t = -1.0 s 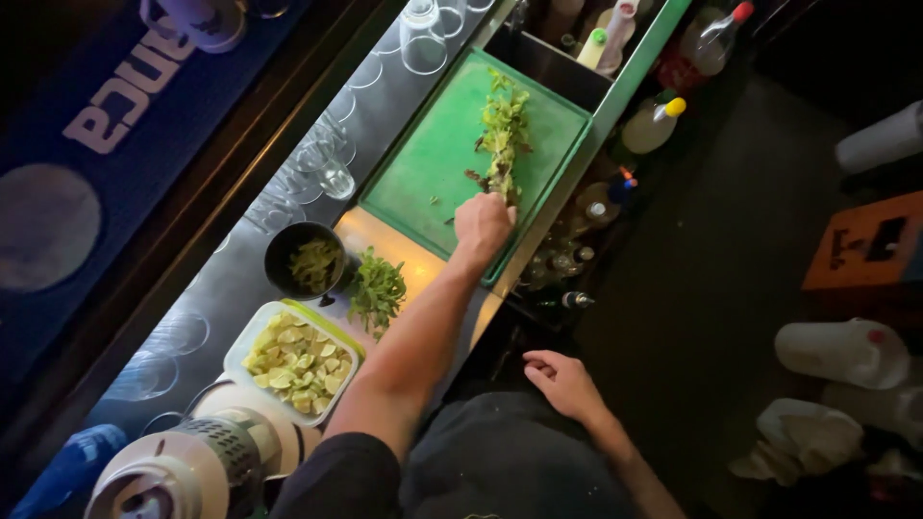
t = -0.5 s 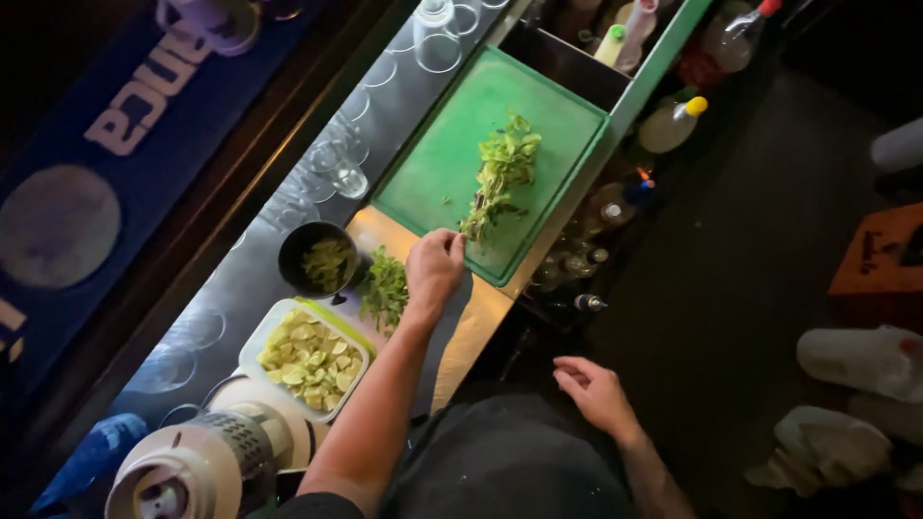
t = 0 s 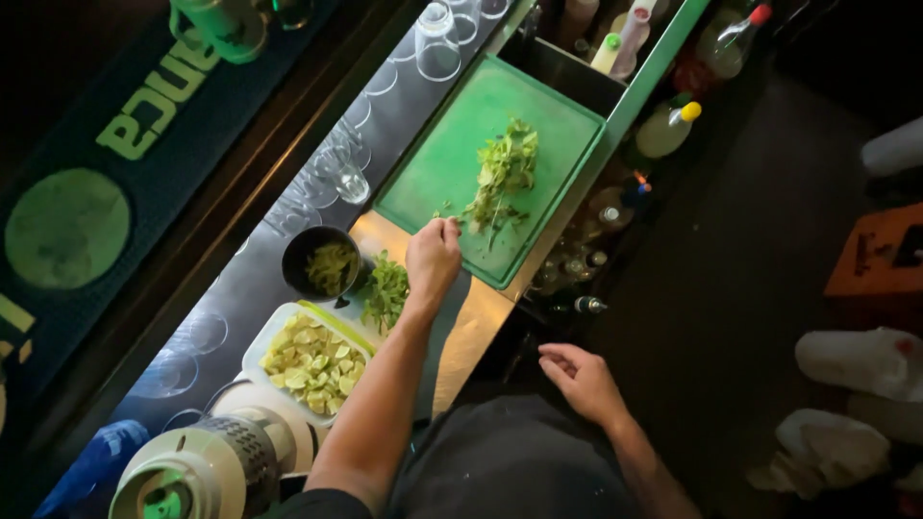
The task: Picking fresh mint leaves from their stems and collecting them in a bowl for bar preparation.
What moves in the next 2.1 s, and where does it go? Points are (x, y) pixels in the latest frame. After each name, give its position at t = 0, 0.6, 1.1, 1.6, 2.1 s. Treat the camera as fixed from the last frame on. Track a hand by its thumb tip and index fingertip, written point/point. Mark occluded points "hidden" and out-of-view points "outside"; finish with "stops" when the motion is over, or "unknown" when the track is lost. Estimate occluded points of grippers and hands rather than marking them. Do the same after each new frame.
bunch of fresh mint sprigs: (502, 176) (491, 175) (488, 186) stops
left hand: (450, 221)/(452, 243) (447, 209)/(445, 220) (446, 212)/(453, 219) (455, 218)/(464, 227) (460, 219)/(474, 235)

